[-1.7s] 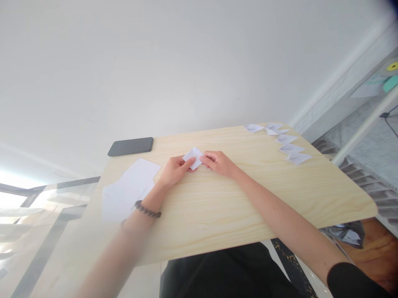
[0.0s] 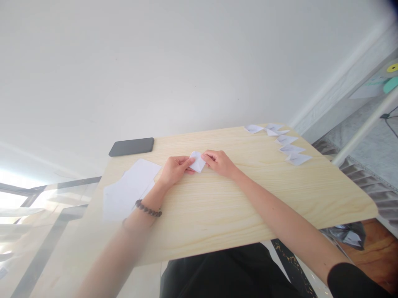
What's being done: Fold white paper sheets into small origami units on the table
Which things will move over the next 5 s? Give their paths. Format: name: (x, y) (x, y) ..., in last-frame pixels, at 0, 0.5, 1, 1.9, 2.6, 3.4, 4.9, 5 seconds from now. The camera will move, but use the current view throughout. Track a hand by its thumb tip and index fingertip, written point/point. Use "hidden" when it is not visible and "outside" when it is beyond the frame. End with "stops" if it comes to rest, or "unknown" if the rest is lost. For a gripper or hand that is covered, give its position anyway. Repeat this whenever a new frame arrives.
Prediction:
left hand: (195, 159)/(198, 162) (199, 167)/(198, 167) (193, 157)/(197, 163) (199, 169)/(195, 151) (197, 164)/(197, 164) (193, 162)/(196, 160) stops
right hand: (203, 157)/(208, 165) (202, 160)/(205, 167) (204, 156)/(203, 163) (205, 158)/(202, 152) (206, 162)/(199, 159) (203, 160)/(201, 162) (201, 161)/(205, 162) (203, 161)/(205, 162)

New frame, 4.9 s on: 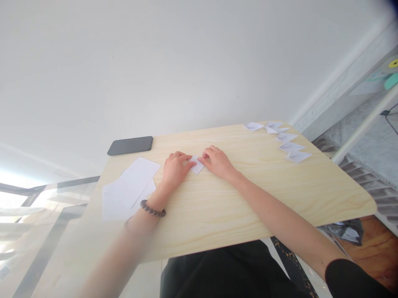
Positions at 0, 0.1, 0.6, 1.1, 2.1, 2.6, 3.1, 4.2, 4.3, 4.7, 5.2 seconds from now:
left hand: (194, 162)/(192, 159) (194, 163)/(193, 158) (194, 158)/(192, 156) (194, 157)/(194, 161) (195, 162)/(194, 169) (193, 163)/(199, 168) (194, 160)/(197, 167) (194, 161)/(190, 171) (193, 159)/(189, 172) (195, 162)/(191, 172) (195, 166)/(194, 166)
right hand: (200, 159)/(204, 160) (202, 160)/(204, 161) (202, 157)/(205, 164) (200, 158)/(202, 165) (200, 158)/(205, 166) (200, 157)/(207, 166) (202, 154)/(208, 164) (199, 165)/(205, 171) stops

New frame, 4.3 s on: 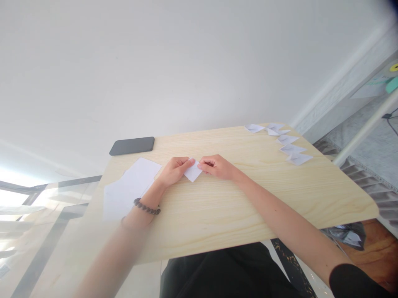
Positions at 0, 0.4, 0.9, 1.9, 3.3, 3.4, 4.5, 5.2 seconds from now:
small folded white origami paper: (193, 171) (193, 173) (194, 170) (196, 163) (196, 155) (195, 156) (199, 167) (200, 169)
left hand: (194, 160)/(190, 173) (197, 163)/(192, 173) (197, 167)/(196, 167) (193, 161)/(199, 162) (190, 154)/(190, 151) (192, 156)/(191, 151) (189, 168)/(196, 167) (195, 167)/(195, 167)
right hand: (200, 167)/(207, 173) (199, 169)/(208, 173) (200, 167)/(207, 172) (203, 157)/(211, 165) (204, 156)/(203, 156) (203, 159)/(202, 153) (209, 164)/(203, 166) (203, 168)/(205, 166)

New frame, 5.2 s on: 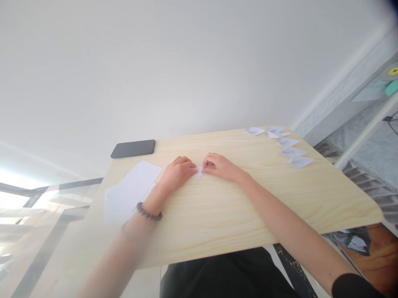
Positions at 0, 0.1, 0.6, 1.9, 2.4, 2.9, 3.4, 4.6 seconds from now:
small folded white origami paper: (200, 171) (199, 170) (197, 165) (198, 168) (200, 165) (202, 166) (204, 163) (196, 166)
right hand: (203, 171)/(205, 169) (203, 171)/(205, 167) (202, 167)/(202, 168) (202, 163)/(202, 167) (203, 160)/(204, 164) (205, 159)/(207, 162) (207, 155)/(213, 163) (203, 159)/(211, 166)

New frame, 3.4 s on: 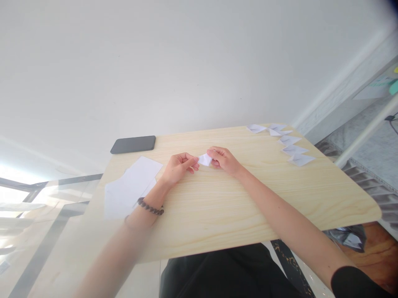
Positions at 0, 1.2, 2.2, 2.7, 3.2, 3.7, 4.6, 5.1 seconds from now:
small folded white origami paper: (205, 160) (197, 163) (197, 161) (200, 162) (196, 162) (200, 162) (196, 159) (194, 161)
left hand: (199, 159)/(197, 165) (204, 166)/(203, 168) (204, 168)/(202, 164) (197, 157)/(204, 165) (203, 168)/(202, 168) (198, 159)/(203, 164) (199, 161)/(200, 163) (199, 166)/(196, 163)
right hand: (208, 152)/(214, 160) (204, 156)/(212, 163) (204, 156)/(211, 163) (205, 154)/(211, 162) (204, 158)/(211, 164) (205, 155)/(209, 162) (205, 157)/(210, 163) (203, 162)/(208, 167)

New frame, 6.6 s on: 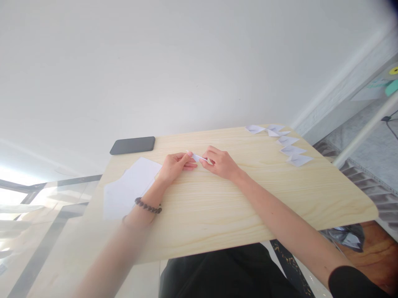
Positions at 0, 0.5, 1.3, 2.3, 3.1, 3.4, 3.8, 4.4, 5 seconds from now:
left hand: (193, 154)/(195, 160) (196, 161)/(200, 160) (197, 161)/(199, 158) (192, 162)/(190, 168) (193, 157)/(196, 157) (196, 162)/(196, 160) (196, 160)/(195, 160) (196, 159)/(196, 158) (199, 162)/(198, 163)
right hand: (203, 161)/(205, 164) (200, 168)/(204, 170) (203, 163)/(201, 161) (202, 159)/(200, 158) (202, 161)/(197, 159) (200, 160)/(200, 157) (201, 162)/(201, 161) (202, 160)/(202, 159) (201, 160)/(200, 162)

